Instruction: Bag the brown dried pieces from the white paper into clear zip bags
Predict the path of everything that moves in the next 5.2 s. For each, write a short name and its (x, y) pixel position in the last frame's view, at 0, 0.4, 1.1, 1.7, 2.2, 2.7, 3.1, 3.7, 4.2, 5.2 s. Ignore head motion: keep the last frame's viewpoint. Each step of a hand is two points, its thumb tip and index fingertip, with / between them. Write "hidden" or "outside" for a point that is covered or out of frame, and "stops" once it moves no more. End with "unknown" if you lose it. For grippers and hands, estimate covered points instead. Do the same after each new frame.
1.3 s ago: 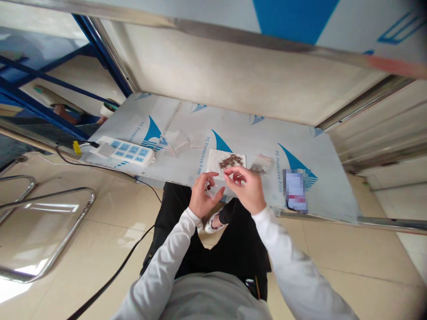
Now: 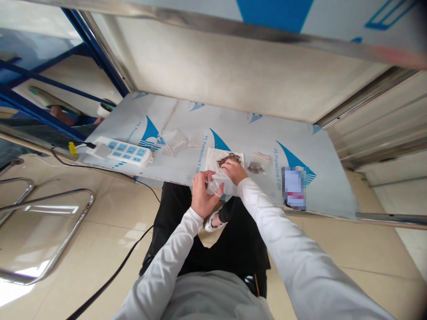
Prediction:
clear zip bag: (216, 185) (217, 185) (214, 185) (216, 184) (216, 185) (218, 190) (217, 193) (223, 195) (224, 198) (229, 195)
left hand: (221, 185)/(214, 176) (221, 186)/(215, 175) (221, 186)/(217, 175) (220, 183)/(215, 175) (223, 185)/(219, 175) (222, 189)/(221, 179) (216, 185)/(214, 184) (220, 189)/(218, 189) (226, 192)/(224, 191) (224, 189)/(223, 193)
right hand: (223, 169)/(219, 169) (222, 169)/(223, 170) (218, 182)/(216, 179) (229, 169)/(225, 169) (221, 181)/(220, 179) (230, 187)/(228, 189) (226, 189)/(228, 175) (229, 189)/(228, 189) (233, 194)/(231, 193) (241, 193)/(239, 192)

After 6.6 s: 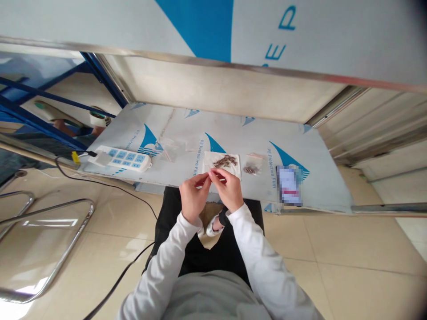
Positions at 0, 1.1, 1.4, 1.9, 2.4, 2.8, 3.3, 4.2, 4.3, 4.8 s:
left hand: (211, 176)/(211, 175) (221, 191)/(212, 175) (223, 193)/(215, 178) (224, 189)/(216, 175) (224, 188)/(216, 176) (213, 185)/(205, 175) (220, 187)/(212, 175) (213, 186)/(206, 174) stops
right hand: (211, 173)/(209, 173) (229, 166)/(225, 163) (227, 166)/(223, 162) (222, 174)/(220, 168) (225, 174)/(217, 173) (224, 169)/(218, 171) (208, 184)/(208, 184) (218, 165)/(216, 165) (218, 165)/(216, 165) (211, 167)/(211, 165)

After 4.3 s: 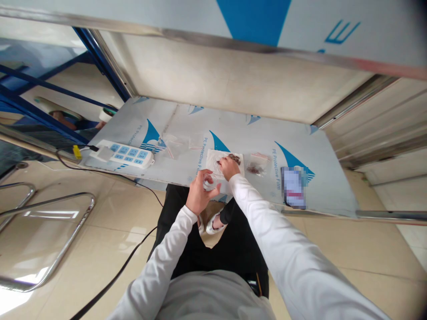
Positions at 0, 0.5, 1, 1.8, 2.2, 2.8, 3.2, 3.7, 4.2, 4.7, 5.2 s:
clear zip bag: (212, 184) (211, 183) (215, 184) (223, 186) (224, 186) (226, 186) (228, 186) (227, 189) (229, 190) (224, 196) (227, 190)
left hand: (218, 185)/(211, 174) (218, 185)/(211, 173) (226, 188)/(218, 175) (223, 174)/(221, 176) (223, 177)/(221, 177) (223, 175)/(221, 177) (228, 176)/(226, 178) (232, 183)/(232, 182) (226, 178)/(227, 183) (222, 172)/(221, 180) (215, 171)/(219, 179)
right hand: (222, 164)/(220, 164) (216, 166)/(216, 164) (219, 185)/(219, 185) (229, 177)/(228, 174) (229, 179)/(227, 177) (235, 179)/(235, 179) (237, 178)/(236, 182) (237, 181)/(236, 182) (238, 180)/(238, 185) (231, 180)/(225, 181) (240, 176)/(235, 178)

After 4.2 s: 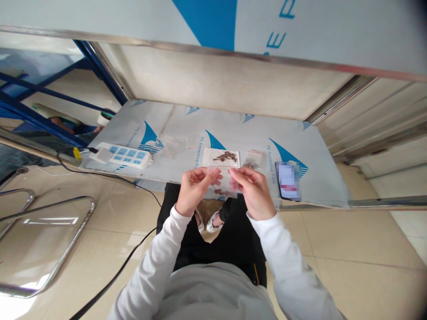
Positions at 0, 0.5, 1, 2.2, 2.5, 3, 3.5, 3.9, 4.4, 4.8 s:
clear zip bag: (222, 182) (219, 188) (222, 184) (252, 160) stops
clear zip bag: hidden hidden hidden (168, 149) (207, 180) (213, 192) (211, 195) (209, 199) (213, 200) (201, 194)
left hand: (219, 170)/(220, 176) (215, 165)/(215, 174) (210, 166)/(214, 174) (175, 154)/(175, 154) (203, 187)/(206, 181) (205, 187)/(209, 187) (210, 196)/(208, 196) (210, 200)/(211, 199) (219, 210)/(216, 179) (209, 197)/(207, 181)
right hand: (230, 171)/(231, 177) (224, 172)/(219, 174) (234, 169)/(229, 173) (249, 178)/(248, 174) (213, 170)/(207, 177) (219, 183)/(214, 183) (219, 187)/(225, 175) (215, 199)/(210, 196) (218, 195)/(217, 197) (224, 170)/(220, 169)

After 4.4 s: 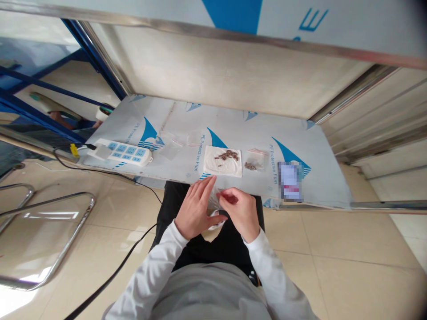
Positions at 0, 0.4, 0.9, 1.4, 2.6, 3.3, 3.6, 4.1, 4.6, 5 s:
clear zip bag: (214, 201) (201, 195) (200, 192) (204, 188) (195, 186) (202, 187) (203, 187) (201, 187) (195, 186) (195, 185)
left hand: (220, 211)/(217, 179) (210, 198)/(208, 181) (208, 193)/(205, 174) (215, 191)/(210, 173) (204, 188)/(201, 171) (216, 187)/(211, 170) (217, 188)/(212, 171) (212, 189)/(207, 171) (205, 187)/(201, 171) (205, 187)/(201, 171)
right hand: (220, 196)/(219, 198) (225, 169)/(222, 168) (219, 163)/(217, 161) (210, 184)/(205, 183) (235, 157)/(232, 155) (209, 184)/(202, 181) (205, 187)/(203, 183) (233, 160)/(230, 156) (229, 156)/(226, 155) (229, 157)/(227, 155)

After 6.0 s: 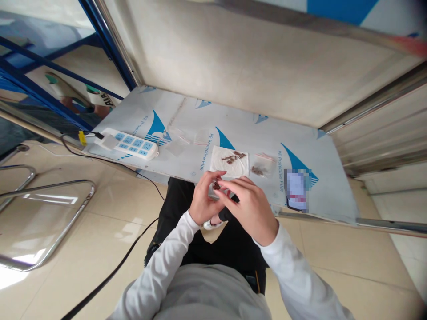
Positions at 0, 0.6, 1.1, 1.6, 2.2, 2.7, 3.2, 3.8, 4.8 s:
clear zip bag: (215, 190) (222, 196) (222, 198) (222, 198) (226, 198) (229, 201) (226, 202) (228, 202) (235, 199)
left hand: (227, 193)/(226, 174) (216, 187)/(217, 184) (221, 191)/(220, 189) (222, 193)/(221, 192) (228, 194)/(227, 193) (232, 200)/(232, 195) (230, 199)/(230, 197) (236, 201)/(235, 196) (239, 193)/(242, 194)
right hand: (219, 193)/(216, 184) (240, 191)/(236, 193) (228, 194)/(227, 193) (235, 196)/(234, 194) (239, 199)/(238, 196) (245, 201)/(243, 201) (242, 202)/(240, 200) (241, 201)/(238, 199) (246, 195)/(245, 195)

